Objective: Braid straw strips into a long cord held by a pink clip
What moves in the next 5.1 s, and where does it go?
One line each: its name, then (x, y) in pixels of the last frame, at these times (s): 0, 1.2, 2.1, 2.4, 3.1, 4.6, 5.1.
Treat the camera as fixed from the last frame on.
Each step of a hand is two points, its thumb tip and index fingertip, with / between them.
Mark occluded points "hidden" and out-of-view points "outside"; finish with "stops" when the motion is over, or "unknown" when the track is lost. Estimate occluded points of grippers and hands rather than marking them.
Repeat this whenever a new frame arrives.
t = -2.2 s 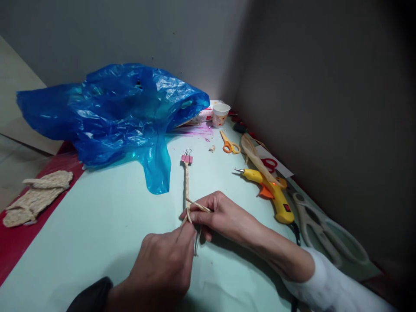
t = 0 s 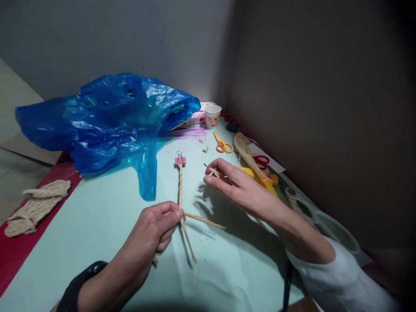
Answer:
right hand: (205, 179)/(207, 181) (188, 245)/(181, 249) (182, 218)/(192, 239) (183, 219)/(190, 237) (186, 218)/(188, 233) (181, 226)/(184, 229) (194, 230)/(198, 237)

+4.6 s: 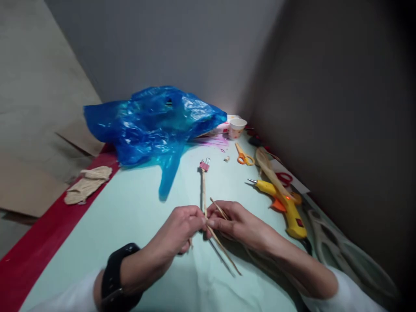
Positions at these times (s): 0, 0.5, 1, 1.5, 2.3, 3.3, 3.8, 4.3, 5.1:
left hand: (211, 218)/(209, 228) (212, 218)/(208, 228) (210, 217)/(202, 230) (207, 214)/(204, 228) (208, 211)/(205, 227) (209, 209)/(206, 228) (210, 212)/(205, 225) (210, 213)/(205, 226) (209, 217)/(204, 228)
right hand: (207, 222)/(208, 227) (216, 229)/(220, 237) (213, 249)/(207, 248) (223, 211)/(227, 217) (218, 212)/(218, 226) (214, 219)/(219, 243) (217, 214)/(223, 234) (211, 224)/(214, 231) (204, 224)/(205, 228)

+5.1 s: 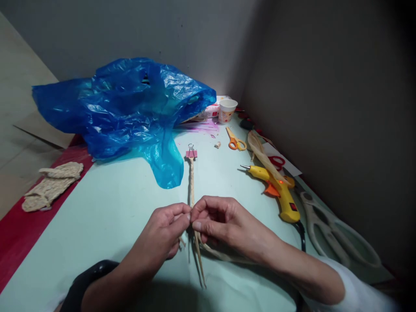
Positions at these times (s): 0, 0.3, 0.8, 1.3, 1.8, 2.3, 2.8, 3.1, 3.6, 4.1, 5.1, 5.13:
left hand: (197, 212)/(192, 224) (198, 214)/(195, 230) (202, 216)/(203, 230) (198, 215)/(194, 232) (193, 217)/(185, 238) (192, 216)/(184, 239) (192, 217)/(191, 237) (186, 222)/(183, 240) (194, 237)/(198, 239) (187, 209)/(189, 217) (200, 209)/(193, 216) (199, 210)/(192, 217)
right hand: (190, 224)/(193, 226) (197, 228)/(200, 217) (196, 227)/(199, 219) (201, 213)/(202, 214) (198, 216)/(193, 237) (195, 215)/(190, 226) (195, 213)/(192, 226) (197, 217)/(194, 223) (194, 219)/(195, 221) (196, 209)/(201, 214) (201, 219)/(198, 213) (202, 220)/(199, 213)

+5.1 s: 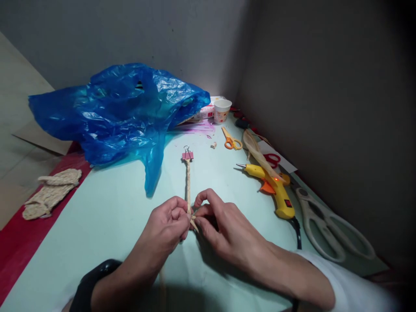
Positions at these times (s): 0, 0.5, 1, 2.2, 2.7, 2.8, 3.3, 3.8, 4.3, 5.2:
large dried corn husk: (259, 156) (259, 156) (259, 156) (259, 156) (252, 136) (253, 133) (219, 176) (219, 169) (220, 172) (243, 135)
small pale corn husk piece: hidden hidden hidden hidden hidden hidden hidden (232, 186) (197, 179) (197, 231)
right hand: (198, 220)/(195, 213) (186, 252)/(178, 242) (189, 257)/(182, 253) (206, 234)/(202, 236) (245, 144)/(250, 138) (246, 139)/(249, 136) (219, 164)/(213, 145) (225, 168)/(218, 166) (203, 184)/(204, 186) (238, 151)/(242, 141)

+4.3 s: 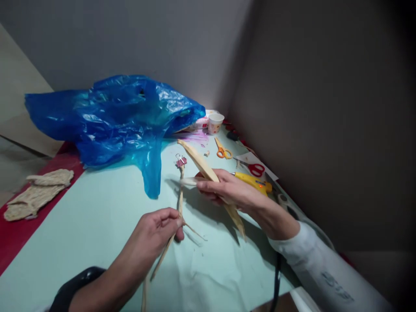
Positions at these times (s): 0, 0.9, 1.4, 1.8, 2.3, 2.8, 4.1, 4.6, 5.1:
braided straw cord with pink clip: (181, 198) (180, 192) (180, 188) (180, 190) (181, 195) (180, 194) (177, 185) (178, 191) (178, 191)
large dried corn husk: (211, 178) (232, 147) (236, 167) (236, 167) (236, 167) (236, 167) (184, 213) (202, 248) (215, 257)
small pale corn husk piece: (192, 183) (189, 232) (194, 230) (192, 218) (219, 152) hidden (236, 162) stops
left hand: (186, 218)/(182, 229) (184, 220)/(178, 210) (184, 219)/(176, 210) (186, 221)/(187, 224) (184, 219)/(185, 223) (183, 225)/(189, 232) (189, 223)/(190, 228) (186, 222)/(188, 229) (184, 216)/(179, 234)
right hand: (196, 188)/(197, 190) (228, 160)/(231, 152) (182, 215)/(182, 213) (185, 201)/(192, 201) (233, 147)/(227, 150) (228, 161)/(222, 161) (191, 218)/(201, 226) (184, 217)/(187, 218) (188, 220)/(194, 222)

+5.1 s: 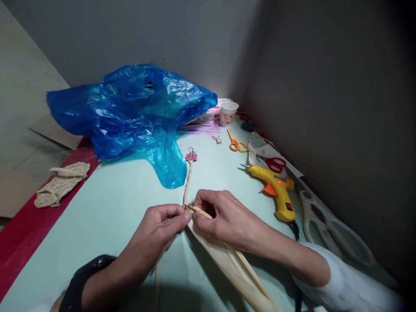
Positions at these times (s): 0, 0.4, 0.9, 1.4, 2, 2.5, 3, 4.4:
large dried corn husk: (228, 262) (228, 261) (230, 269) (234, 271) (229, 275) (285, 202) (390, 103) (270, 164)
long narrow corn husk strip: hidden hidden hidden hidden hidden (225, 217) (201, 285) (228, 270)
left hand: (193, 212)/(188, 230) (193, 217)/(188, 232) (193, 220)/(188, 232) (193, 219)/(191, 232) (188, 219)/(187, 232) (193, 218)/(191, 232) (195, 221)/(195, 233) (195, 216)/(189, 209)
right hand: (198, 216)/(204, 219) (196, 217)/(197, 220) (197, 221)/(195, 223) (196, 222)/(197, 223) (194, 219)/(197, 221) (302, 120)/(281, 125) (350, 18)/(332, 13) (204, 216)/(196, 219)

